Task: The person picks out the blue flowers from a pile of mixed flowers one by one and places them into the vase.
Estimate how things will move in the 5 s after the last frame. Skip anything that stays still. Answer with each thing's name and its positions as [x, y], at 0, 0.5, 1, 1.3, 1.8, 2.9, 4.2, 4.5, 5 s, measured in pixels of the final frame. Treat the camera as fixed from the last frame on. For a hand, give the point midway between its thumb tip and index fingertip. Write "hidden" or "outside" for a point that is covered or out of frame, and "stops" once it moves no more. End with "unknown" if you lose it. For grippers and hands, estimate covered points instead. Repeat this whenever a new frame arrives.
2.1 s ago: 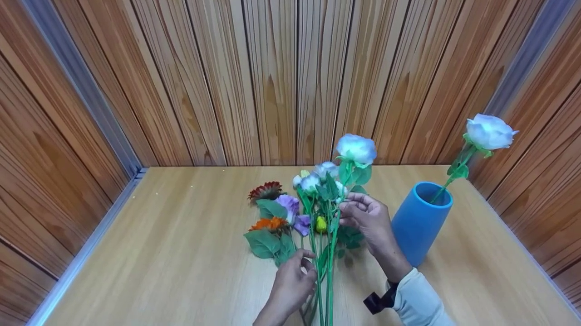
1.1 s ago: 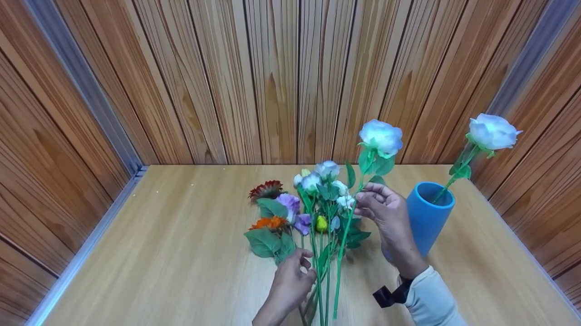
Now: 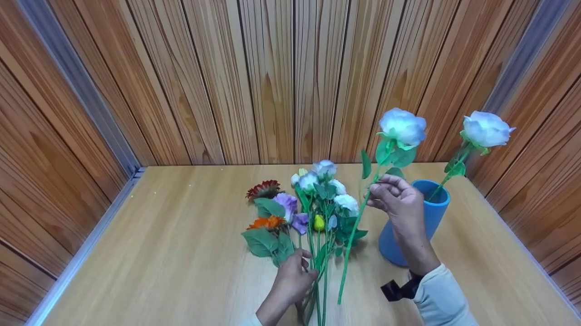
large pale blue rose: [377, 176] [392, 170] [402, 166] [413, 165] [422, 163] [450, 160] [506, 165] [518, 167] [543, 168]
right hand: [381, 182] [395, 177] [405, 174] [416, 172] [425, 171] [452, 166] [508, 166] [522, 167] [553, 166]

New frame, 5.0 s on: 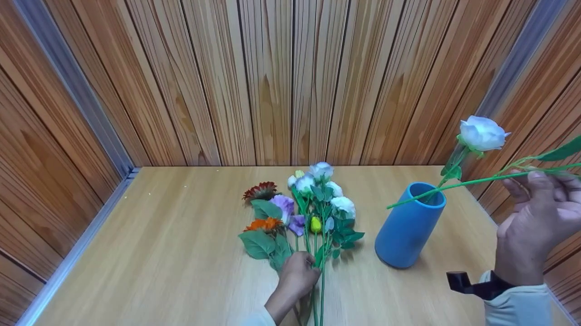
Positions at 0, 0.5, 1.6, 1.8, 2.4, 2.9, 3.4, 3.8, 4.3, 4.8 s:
large pale blue rose: [537, 172] [552, 175] [550, 177] [542, 176] [504, 172] [489, 171] [477, 174] [470, 177] [460, 179] [457, 186]
ruffled pale blue rose: [306, 216] [306, 216] [306, 216] [306, 216] [305, 215] [305, 212] [305, 208] [307, 206] stops
left hand: [322, 269] [314, 266] [312, 265] [311, 266] [312, 264] [313, 263] [314, 260] stops
right hand: [547, 171] [574, 173] [570, 175] [554, 174] [498, 176] [479, 178] [466, 182] [459, 186] [451, 188] [450, 194]

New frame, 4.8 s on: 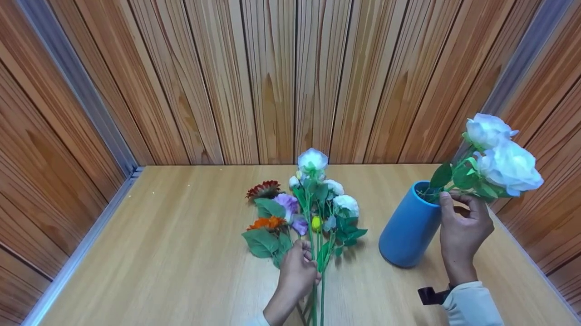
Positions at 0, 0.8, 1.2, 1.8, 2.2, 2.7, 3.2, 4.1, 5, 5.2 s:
large pale blue rose: [461, 185] [475, 191] stops
ruffled pale blue rose: [310, 201] [311, 202] [313, 201] [313, 200] [315, 198] [318, 196] [321, 198] [325, 199] [331, 198] [335, 196]
right hand: [453, 193] [459, 208] [441, 205] [397, 193] [372, 191] [351, 191] [341, 190] [335, 194] [339, 193] [343, 191]

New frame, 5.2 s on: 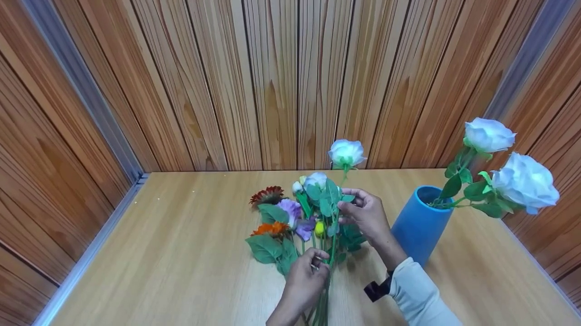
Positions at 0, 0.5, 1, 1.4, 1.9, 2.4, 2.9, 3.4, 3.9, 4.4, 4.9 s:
ruffled pale blue rose: [338, 201] [353, 192] [368, 180] [383, 173] [396, 170] [414, 168] [439, 162] [458, 156] [477, 147] [495, 143] [516, 135]
left hand: [332, 262] [330, 268] [328, 270] [328, 270] [332, 273] [333, 275] [333, 277] stops
right hand: [346, 196] [360, 188] [376, 179] [389, 175] [403, 172] [421, 168] [446, 161] [464, 156] [486, 148] [502, 147] [525, 141]

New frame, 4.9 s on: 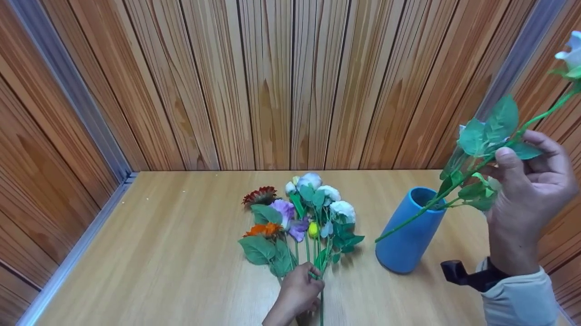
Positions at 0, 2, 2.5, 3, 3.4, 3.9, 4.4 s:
ruffled pale blue rose: [510, 139] hidden hidden [541, 150] [512, 143] [472, 152] [457, 160]
left hand: [326, 283] [328, 294] [328, 304] [324, 299] [325, 290] stops

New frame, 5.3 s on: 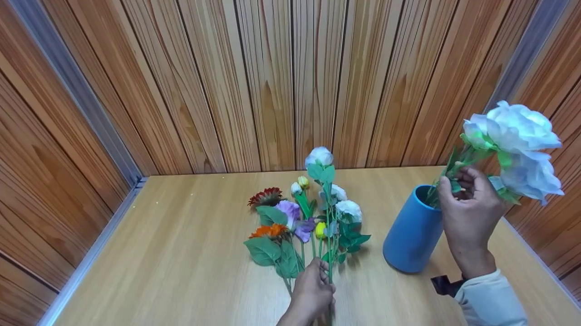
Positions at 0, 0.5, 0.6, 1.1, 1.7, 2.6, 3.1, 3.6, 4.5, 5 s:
ruffled pale blue rose: [463, 166] [469, 182] stops
small pale blue rose: [327, 191] [325, 188] [326, 189] [327, 187] [331, 183] [334, 177] [339, 174] [342, 170] [369, 151] [387, 139]
right hand: [456, 171] [485, 181] [485, 189] [435, 198] [392, 188] [347, 183] [340, 183] [344, 182] [368, 163] [387, 151]

